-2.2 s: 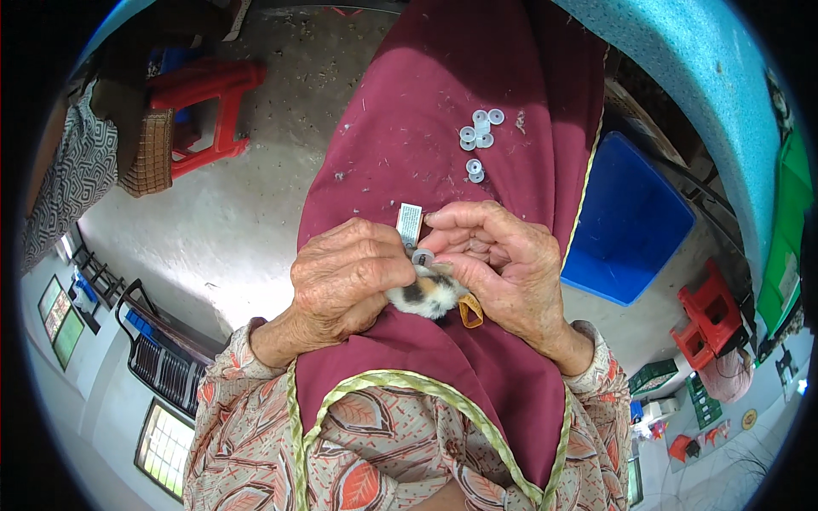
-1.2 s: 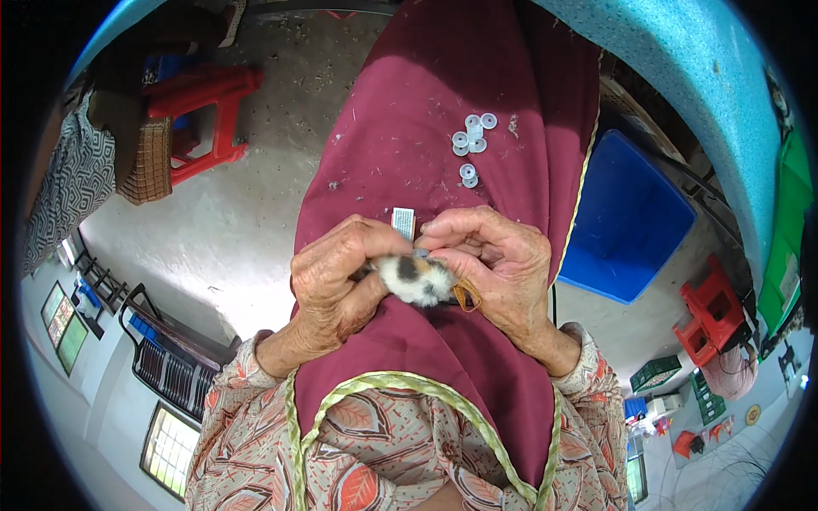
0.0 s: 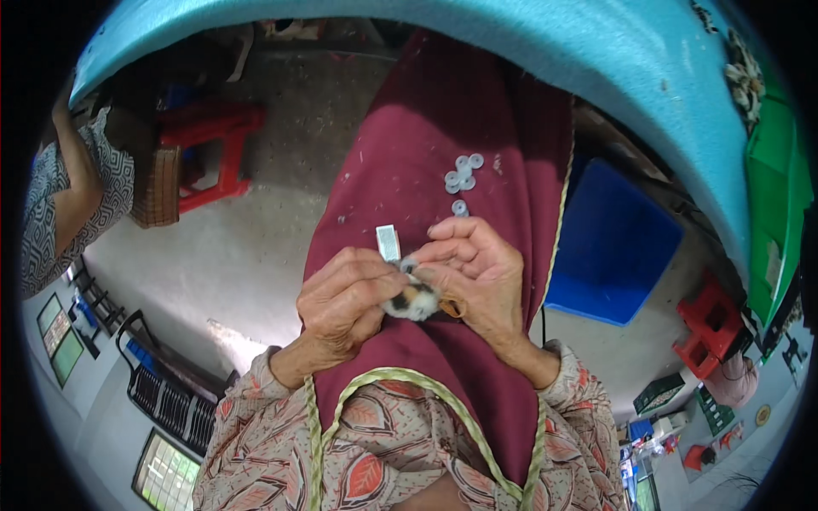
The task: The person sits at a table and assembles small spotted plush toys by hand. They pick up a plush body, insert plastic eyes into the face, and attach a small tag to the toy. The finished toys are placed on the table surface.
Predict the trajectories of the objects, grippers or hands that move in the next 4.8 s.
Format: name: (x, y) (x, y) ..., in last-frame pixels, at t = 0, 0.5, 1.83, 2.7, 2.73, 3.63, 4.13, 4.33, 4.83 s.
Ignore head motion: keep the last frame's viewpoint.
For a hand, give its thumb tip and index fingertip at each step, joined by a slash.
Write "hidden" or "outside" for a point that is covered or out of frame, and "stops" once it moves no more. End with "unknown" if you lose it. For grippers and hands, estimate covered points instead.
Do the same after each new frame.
spotted plush toy: (414, 298) (408, 293) (401, 279) (407, 259) (408, 257) (414, 267) (424, 286) (418, 263) outside
left hand: (385, 292)/(398, 281) (390, 285)/(398, 271) (391, 267)/(399, 248) (385, 254)/(396, 226) (386, 253)/(396, 225) (381, 238)/(410, 237) (395, 287)/(425, 264) (358, 281)/(403, 213) unknown
right hand: (422, 270)/(432, 235) (417, 266)/(425, 236) (404, 281)/(414, 259) (402, 256)/(414, 239) (403, 256)/(413, 239) (433, 233)/(431, 229) (442, 256)/(434, 249) (437, 222)/(427, 214) (597, 124)/(584, 106)

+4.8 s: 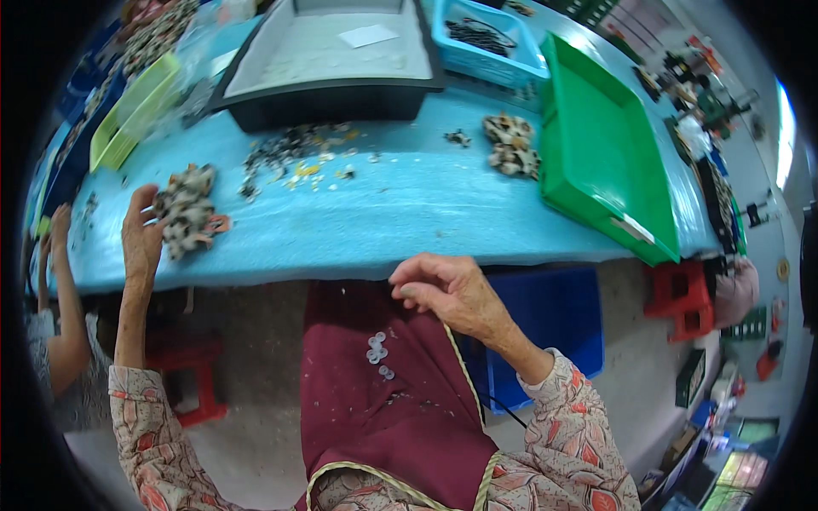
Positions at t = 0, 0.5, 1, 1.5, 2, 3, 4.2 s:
spotted plush toy: (511, 146) (506, 146) (522, 140) (422, 296) (394, 325) (385, 371) (380, 414)
left hand: (163, 212)/(156, 184) outside outside/(562, 488) (395, 281)/(407, 268) (365, 302)/(380, 299) (361, 347)/(381, 345) (375, 402)/(379, 391)
right hand: (414, 285)/(404, 280) (507, 144)/(506, 127) (534, 147)/(528, 127) (463, 297)/(433, 261) (419, 291)/(397, 289) (386, 334)/(388, 337) (478, 146)/(483, 136)

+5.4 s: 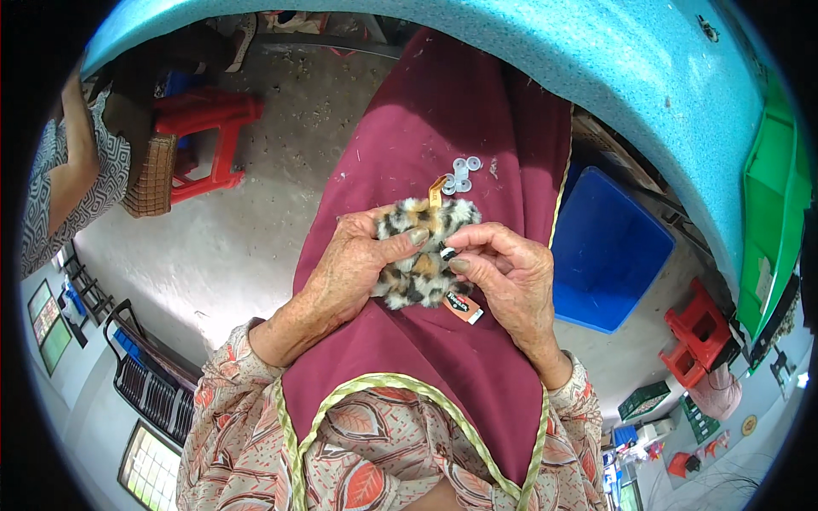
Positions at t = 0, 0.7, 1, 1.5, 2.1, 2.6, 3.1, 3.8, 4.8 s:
spotted plush toy: (422, 253) (418, 273) (420, 270) (414, 313) (430, 304) (427, 297) (424, 314) (423, 310) (423, 307)
translucent plastic washer: hidden hidden hidden hidden hidden (432, 233) (415, 279) (410, 282) (406, 281)
left hand: (421, 234)/(434, 218) (425, 282)/(432, 248) (422, 280)/(427, 250) (394, 296)/(414, 290) (401, 295)/(419, 296) (395, 296)/(413, 292) (393, 313)/(406, 302) (389, 308)/(406, 293) (385, 309)/(405, 289)
right hand: (457, 261)/(452, 243) (444, 265)/(446, 258) (451, 269)/(447, 262) (436, 306)/(434, 299) (459, 207)/(459, 198) (444, 231)/(439, 222) (419, 278)/(415, 272) stops

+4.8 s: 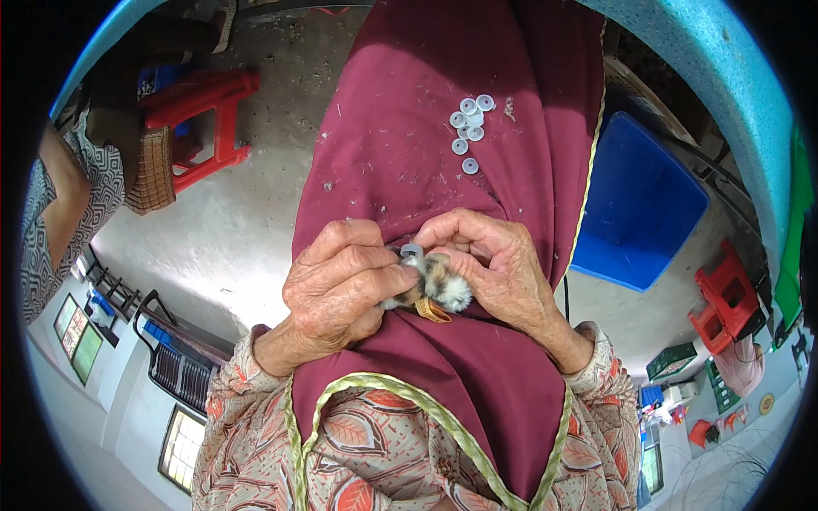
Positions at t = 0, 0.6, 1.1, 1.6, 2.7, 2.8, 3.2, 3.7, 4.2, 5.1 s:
spotted plush toy: (433, 284) (414, 277) (423, 272) (423, 263) (425, 264) (424, 269) (409, 246) (405, 229) (407, 224) (401, 216)
black plastic toy eye: hidden hidden hidden hidden hidden hidden (389, 242) (385, 223) (387, 219) (385, 211)
left hand: (389, 288)/(408, 265) (415, 276)/(415, 238) (408, 283)/(417, 245) (422, 275)/(417, 237) (412, 308)/(440, 245) (411, 324)/(445, 256) (415, 261)/(425, 220) (409, 239)/(414, 202) (414, 234)/(420, 194) (409, 223)/(417, 184)
right hand: (431, 253)/(420, 243) (434, 260)/(438, 241) (426, 272)/(439, 255) (436, 264)/(442, 247) (459, 225)/(459, 212) (455, 225)/(455, 213) (693, 113)/(693, 96) unknown

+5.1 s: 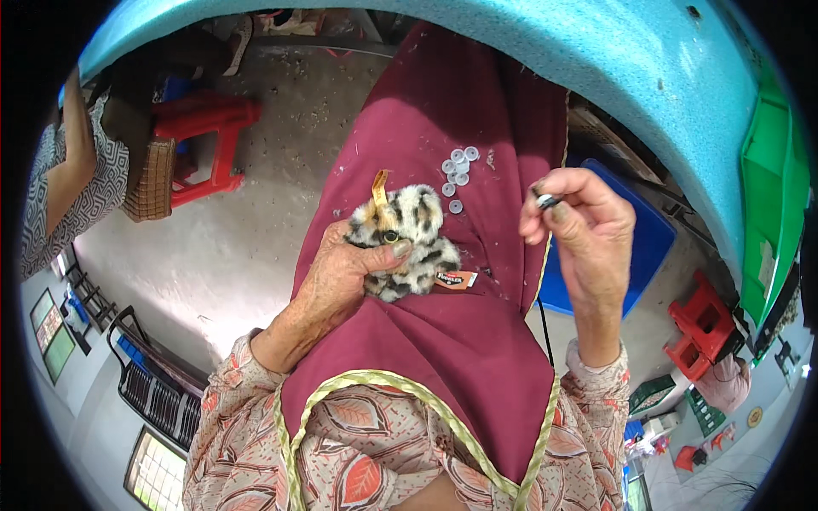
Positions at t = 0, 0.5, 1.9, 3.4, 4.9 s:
spotted plush toy: (403, 241) (397, 232) (429, 262) (402, 304) (406, 258)
black plastic toy eye: (547, 202) (441, 250) hidden hidden hidden
left hand: (410, 247)/(416, 216) (412, 243)/(413, 216) (435, 294)/(437, 258) (413, 296)/(422, 283) (415, 251)/(416, 213)
right hand: (546, 206)/(538, 184) (446, 254)/(441, 234) (448, 252)/(444, 240) (486, 153)/(478, 144) (432, 234)/(424, 227)

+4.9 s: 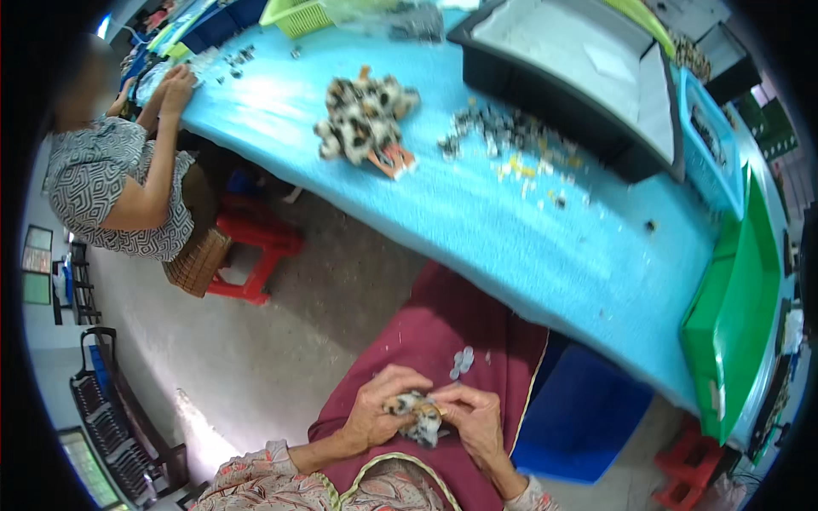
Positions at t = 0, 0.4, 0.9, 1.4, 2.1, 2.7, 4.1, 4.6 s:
spotted plush toy: (417, 416) (420, 403) (408, 398) (411, 396) (385, 374) (432, 372) (413, 421) (413, 407)
left hand: (424, 413)/(431, 388) (425, 405)/(428, 381) (408, 396)/(409, 380) (414, 395)/(410, 380) (394, 376)/(394, 352) (443, 365)/(440, 345) (415, 410)/(419, 406) (407, 396)/(424, 389)
right hand: (438, 404)/(433, 398) (436, 391)/(436, 385) (411, 397)/(415, 387) (409, 394)/(418, 389) (370, 188)/(364, 160) (460, 364)/(461, 345) (667, 251)/(670, 243) (650, 234)/(647, 226)

